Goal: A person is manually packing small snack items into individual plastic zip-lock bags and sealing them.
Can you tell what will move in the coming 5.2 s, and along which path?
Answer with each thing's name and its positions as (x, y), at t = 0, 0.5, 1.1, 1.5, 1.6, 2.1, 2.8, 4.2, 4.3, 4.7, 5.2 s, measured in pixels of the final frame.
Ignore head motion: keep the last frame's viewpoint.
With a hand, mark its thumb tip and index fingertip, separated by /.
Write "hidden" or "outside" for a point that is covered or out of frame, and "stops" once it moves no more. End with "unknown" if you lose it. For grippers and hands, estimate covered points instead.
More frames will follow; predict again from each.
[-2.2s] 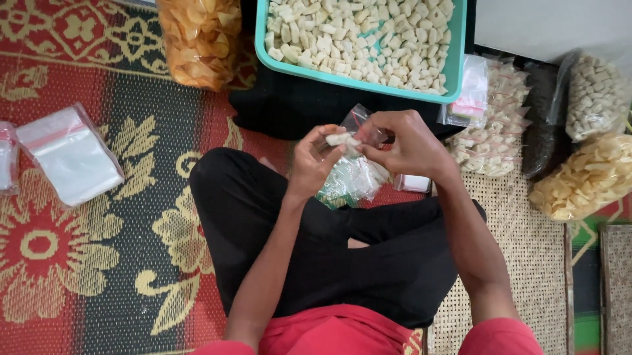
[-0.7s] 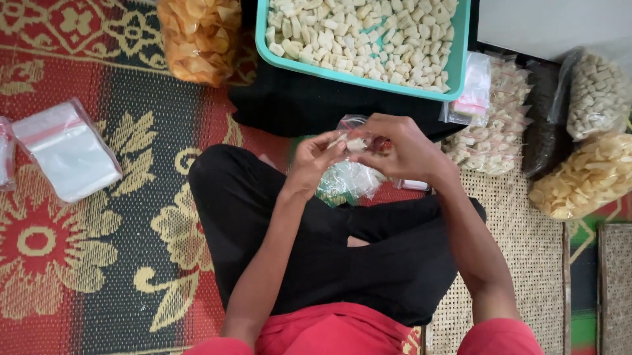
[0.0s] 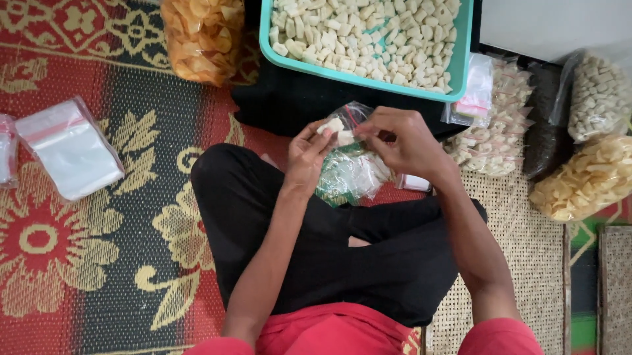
small clear zip-lock bag with red seal: (347, 125) (347, 131) (344, 127) (336, 118) (333, 117) (341, 122) (335, 112) (339, 119) (339, 119) (339, 119) (346, 118)
small white snack cube: hidden hidden hidden hidden hidden hidden (385, 45) (346, 128) (346, 128) (348, 134) (353, 136)
left hand: (327, 133)/(327, 123) (330, 131)/(327, 122) (352, 146)/(338, 122) (340, 137)/(323, 116) (333, 134)/(318, 117) (334, 138)/(323, 113) (335, 142)/(315, 105) (348, 146)/(329, 111) (348, 146)/(329, 111) (349, 145)/(326, 105) (338, 138)/(308, 101)
right hand: (366, 140)/(358, 135) (372, 145)/(355, 148) (370, 146)/(353, 142) (367, 136)/(346, 131) (373, 120)/(355, 110) (376, 28)/(374, 14) (387, 55)/(390, 42) (351, 125)/(350, 116) (350, 126)/(353, 119) (356, 132)/(353, 127) (360, 130)/(356, 129)

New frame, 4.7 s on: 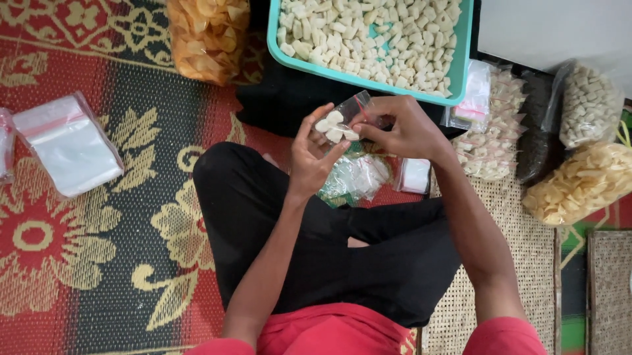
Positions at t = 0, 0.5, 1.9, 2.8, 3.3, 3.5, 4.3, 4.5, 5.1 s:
small white snack cube: hidden hidden hidden hidden hidden hidden (369, 115) (367, 113) (357, 119)
left hand: (351, 145)/(328, 106) (340, 139)/(310, 101) (344, 140)/(314, 105) (348, 144)/(325, 110) (350, 147)/(323, 109) (353, 149)/(321, 107) (355, 143)/(325, 113) (355, 143)/(326, 113) (361, 144)/(331, 113)
right hand: (359, 132)/(355, 127) (363, 130)/(359, 129) (369, 138)/(356, 131) (397, 70)/(396, 71) (395, 83)/(397, 77) (395, 84)/(394, 79) (379, 115)/(375, 105) (378, 115)/(375, 105) (369, 122)/(369, 114)

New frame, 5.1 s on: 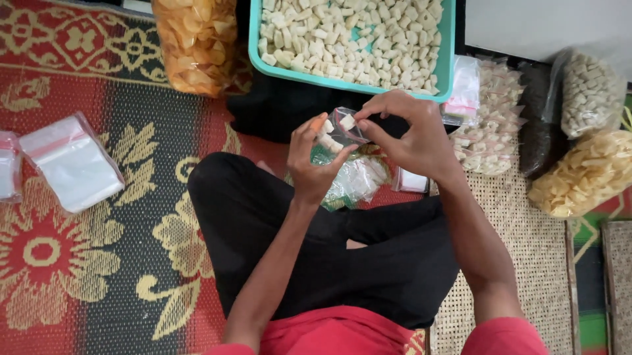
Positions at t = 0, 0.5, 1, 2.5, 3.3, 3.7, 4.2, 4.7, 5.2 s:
small clear zip-lock bag with red seal: (341, 129) (350, 126) (354, 103) (380, 44) (382, 63) (385, 62) (383, 67) (378, 53) (387, 64)
small white snack cube: hidden hidden hidden (423, 51) (406, 60) hidden hidden hidden hidden
left hand: (357, 146)/(325, 117) (359, 142)/(333, 116) (368, 119)/(336, 84) (391, 70)/(377, 24) (391, 81)/(379, 39) (391, 82)/(382, 38) (392, 87)/(376, 57) (394, 73)/(371, 47) (388, 79)/(381, 45)
right hand: (360, 124)/(359, 116) (362, 136)/(361, 133) (398, 99)/(396, 91) (428, 50)/(432, 41) (407, 68)/(409, 63) (396, 79)/(405, 60) (386, 88)/(389, 71) (433, 59)/(432, 51) (399, 86)/(397, 73)

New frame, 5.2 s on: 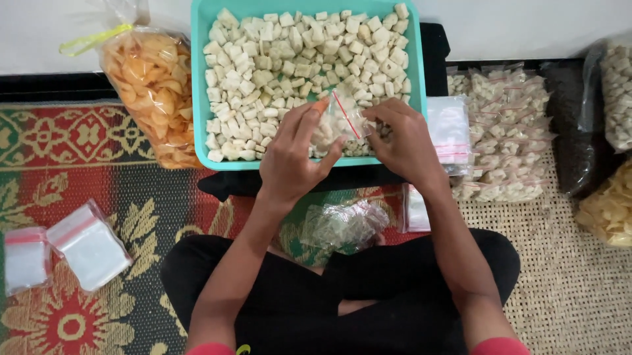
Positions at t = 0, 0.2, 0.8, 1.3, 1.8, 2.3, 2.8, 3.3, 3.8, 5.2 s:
small white snack cube: hidden hidden (369, 114) (359, 122) hidden hidden hidden hidden hidden hidden
left hand: (343, 135)/(326, 103) (344, 134)/(326, 101) (346, 136)/(325, 108) (353, 141)/(325, 112) (350, 139)/(326, 115) (350, 139)/(328, 116) (349, 151)/(332, 109) (330, 149)/(327, 106) (327, 147)/(327, 107) (346, 142)/(319, 115)
right hand: (369, 129)/(363, 117) (368, 127)/(361, 114) (371, 118)/(372, 103) (363, 128)/(368, 109) (348, 131)/(351, 125) (340, 154)/(337, 125) (358, 128)/(352, 128) (344, 139)/(341, 133) (351, 131)/(352, 134) (368, 135)/(358, 110)

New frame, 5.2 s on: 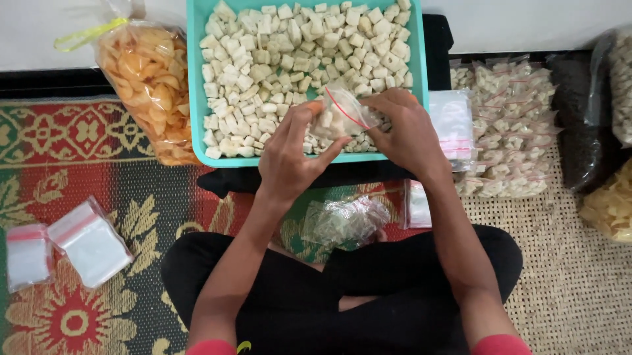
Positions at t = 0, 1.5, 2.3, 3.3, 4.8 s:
small white snack cube: hidden hidden (382, 102) (367, 113) hidden
left hand: (350, 136)/(322, 108) (345, 132)/(319, 92) (346, 135)/(330, 111) stops
right hand: (372, 129)/(362, 104) (378, 125)/(373, 112) (394, 104)/(391, 87) (375, 116)/(378, 106) (369, 122)/(367, 119)

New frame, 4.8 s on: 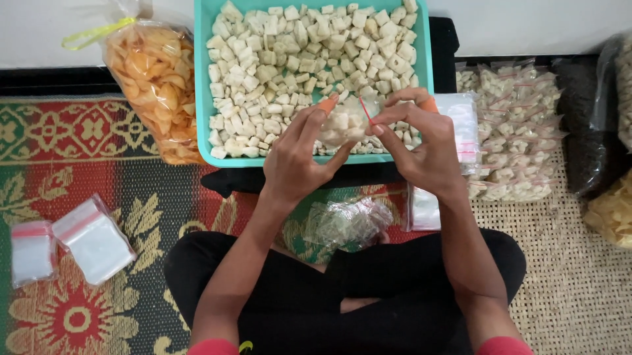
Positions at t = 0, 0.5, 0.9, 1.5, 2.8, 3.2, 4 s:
left hand: (356, 138)/(334, 107) (353, 132)/(329, 103) (343, 125)/(324, 98) (345, 127)/(323, 100) (337, 127)/(334, 102) (339, 130)/(337, 113) (344, 129)/(332, 103)
right hand: (375, 124)/(373, 120) (378, 122)/(377, 119) (394, 110)/(391, 102) (391, 103)/(391, 78) (392, 107)/(393, 96) (390, 105)/(392, 96) (363, 127)/(365, 109)

